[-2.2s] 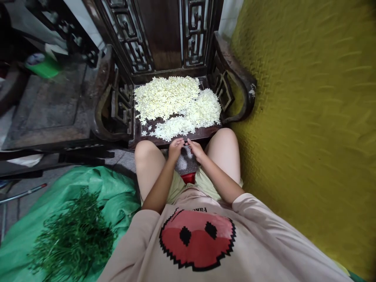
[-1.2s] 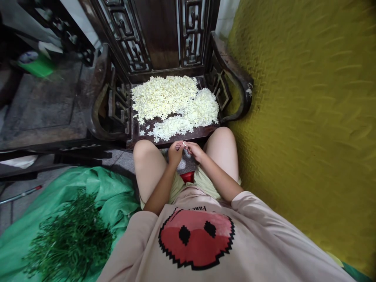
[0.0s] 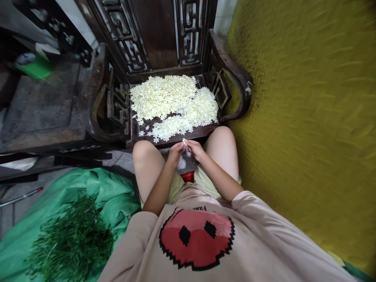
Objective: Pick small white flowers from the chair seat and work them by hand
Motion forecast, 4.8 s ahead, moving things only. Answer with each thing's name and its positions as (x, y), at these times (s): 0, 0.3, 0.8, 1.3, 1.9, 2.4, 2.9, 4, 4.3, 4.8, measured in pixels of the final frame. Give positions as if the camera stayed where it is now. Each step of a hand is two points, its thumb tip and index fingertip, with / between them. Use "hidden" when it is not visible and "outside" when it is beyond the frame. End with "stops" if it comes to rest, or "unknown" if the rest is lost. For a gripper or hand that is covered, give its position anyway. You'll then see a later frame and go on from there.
left hand: (184, 143)/(184, 143) (184, 143)/(184, 143) (185, 142)/(185, 144) (180, 145)/(181, 147) (178, 142)/(178, 145) (164, 134)/(163, 134) (181, 143)/(181, 140) (180, 144)/(179, 142) (180, 143)/(180, 142) (180, 144)/(181, 145)

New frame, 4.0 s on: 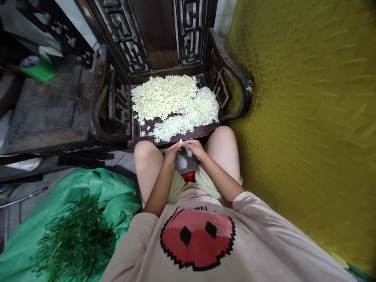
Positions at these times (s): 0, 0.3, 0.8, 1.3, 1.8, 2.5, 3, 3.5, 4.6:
small bunch of white flowers: (181, 143) (181, 143) (181, 143) (189, 141) (185, 146) (183, 144) stops
left hand: (181, 143)/(180, 142) (180, 143)/(181, 142) (181, 144)/(182, 145) (175, 144)/(176, 145) (183, 144)/(182, 146) (180, 143)/(179, 144) (180, 145)/(178, 146) (175, 144)/(172, 144) (182, 139)/(180, 141)
right hand: (182, 143)/(181, 143) (182, 143)/(181, 144) (184, 144)/(181, 144) (193, 139)/(191, 143) (186, 142)/(185, 145) (185, 143)/(185, 141) (181, 144)/(184, 144) (186, 141)/(184, 144) (185, 141)/(185, 144)

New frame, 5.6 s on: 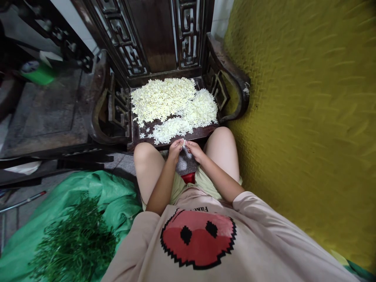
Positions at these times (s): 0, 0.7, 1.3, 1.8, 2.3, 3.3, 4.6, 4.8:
small white flower: hidden hidden (177, 140) (185, 145) hidden hidden hidden hidden

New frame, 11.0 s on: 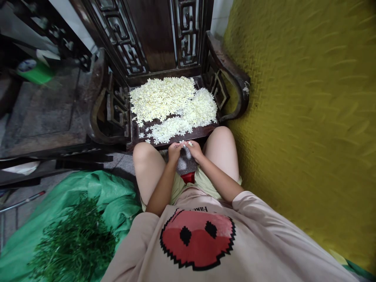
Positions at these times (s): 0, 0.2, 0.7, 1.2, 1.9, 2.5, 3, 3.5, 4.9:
small bunch of white flowers: (190, 143) (192, 142) (189, 144) (185, 143) (188, 145) (184, 144) (183, 143) (181, 143) (188, 144)

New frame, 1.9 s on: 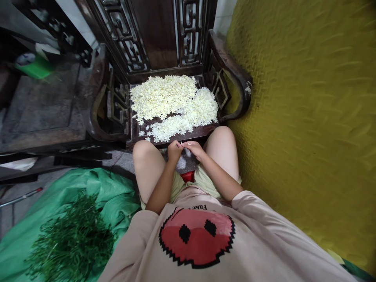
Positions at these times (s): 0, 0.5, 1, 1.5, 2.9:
small bunch of white flowers: (189, 144) (184, 143) (183, 142) (181, 142) (188, 143)
left hand: (183, 145)/(180, 148) (185, 145)/(182, 147) (185, 144)/(182, 146) (184, 142)/(179, 145) (180, 136)/(181, 145)

